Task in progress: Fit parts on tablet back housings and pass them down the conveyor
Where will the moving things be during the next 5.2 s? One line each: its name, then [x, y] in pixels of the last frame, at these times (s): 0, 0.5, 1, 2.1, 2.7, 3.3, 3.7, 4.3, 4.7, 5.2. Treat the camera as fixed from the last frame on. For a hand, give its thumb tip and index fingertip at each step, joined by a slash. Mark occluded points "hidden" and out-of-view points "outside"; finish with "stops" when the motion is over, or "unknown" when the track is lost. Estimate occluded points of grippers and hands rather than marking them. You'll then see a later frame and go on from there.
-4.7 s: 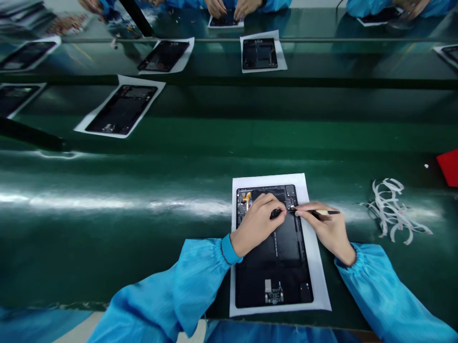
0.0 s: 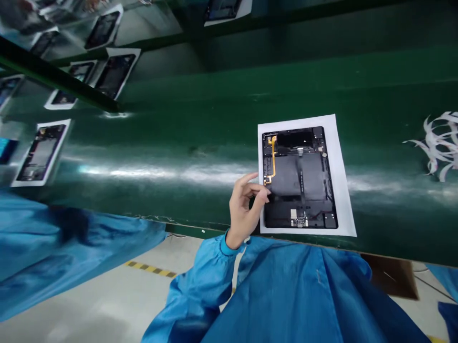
black tweezers with tape band: hidden hidden hidden [358, 223] [302, 231] [284, 243] [285, 236] [283, 259] [284, 265] [296, 240]
left hand: [264, 191]/[259, 176] [257, 191]/[254, 181] [300, 228]/[308, 220] [315, 241]/[321, 230] [272, 267]/[277, 251] [231, 250]/[239, 256] [248, 262]/[250, 250] [258, 271]/[268, 267] [260, 266]/[268, 263] [254, 257]/[262, 259]

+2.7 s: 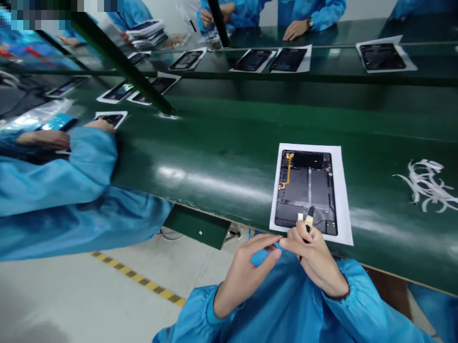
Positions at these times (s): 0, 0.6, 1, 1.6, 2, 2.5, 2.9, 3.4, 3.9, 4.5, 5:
black tweezers with tape band: [308, 223] [292, 232] [293, 227] [288, 249] [289, 253] [302, 231] [298, 230] [292, 242] [290, 250] [289, 254] [303, 240]
left hand: [279, 252]/[285, 240] [246, 233]/[249, 242] [257, 248]/[259, 239] [262, 262]/[270, 262] [265, 257]/[271, 258] [261, 248]/[266, 253] [267, 250]/[269, 251] [262, 266]/[271, 270] [263, 267]/[264, 275] [266, 261]/[269, 264] [264, 251]/[269, 256]
right hand: [284, 241]/[310, 244] [263, 247]/[292, 253] [270, 241]/[296, 246] [269, 258]/[294, 264] [269, 256]/[294, 268] [281, 240]/[303, 255] [281, 235]/[299, 249] [274, 252]/[299, 260] [270, 260]/[299, 264] [269, 262]/[296, 268] [278, 250]/[304, 260]

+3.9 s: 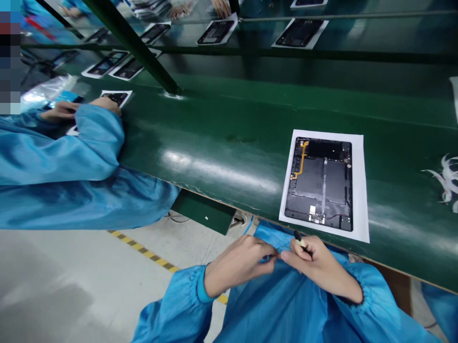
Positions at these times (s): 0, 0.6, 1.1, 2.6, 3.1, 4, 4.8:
black tweezers with tape band: [302, 244] [301, 247] [317, 235] [327, 234] [329, 240] stops
left hand: [271, 257]/[272, 265] [274, 251]/[277, 254] [273, 242]/[277, 247] [288, 237]/[290, 234] stops
right hand: [281, 252]/[311, 258] [280, 254]/[308, 262] [291, 243]/[317, 255] [294, 237]/[317, 254] stops

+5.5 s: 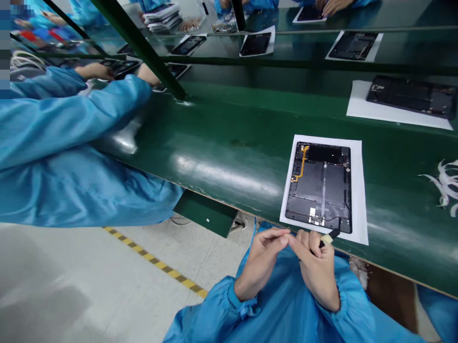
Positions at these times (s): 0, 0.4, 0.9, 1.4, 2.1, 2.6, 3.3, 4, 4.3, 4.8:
black tweezers with tape band: [326, 240] [325, 239] [326, 239] [322, 236] [323, 236] [323, 236] [324, 238] [323, 237] [323, 236] [319, 234]

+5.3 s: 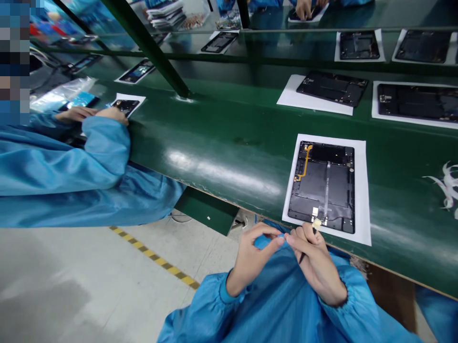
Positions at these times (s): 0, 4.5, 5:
black tweezers with tape band: [315, 229] [357, 116] [411, 91]
black tablet back housing: [333, 89] hidden [354, 79]
white protective sheet: [318, 95] hidden [343, 90]
right hand: [291, 237]/[314, 246] [369, 95]/[353, 113] [390, 90]/[390, 101]

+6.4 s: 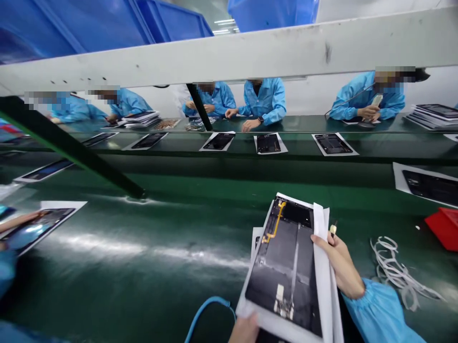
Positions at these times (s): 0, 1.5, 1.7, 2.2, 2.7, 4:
black tweezers with tape band: [333, 232] [333, 272] [333, 271] [331, 262] [328, 265] [351, 261]
black tablet back housing: [288, 262] [289, 307] stops
white protective sheet: [288, 269] [297, 311] stops
white protective sheet: [293, 272] [300, 314] stops
left hand: [258, 294]/[265, 271] [298, 263]/[298, 266] [296, 263]/[297, 267] [296, 261]/[297, 265] [294, 261]/[295, 265] [282, 267]/[284, 254]
right hand: [311, 235]/[322, 240] [317, 268]/[318, 271] [317, 267]/[319, 269] [313, 259]/[317, 262] [309, 263]/[312, 265] [348, 254]/[336, 261]

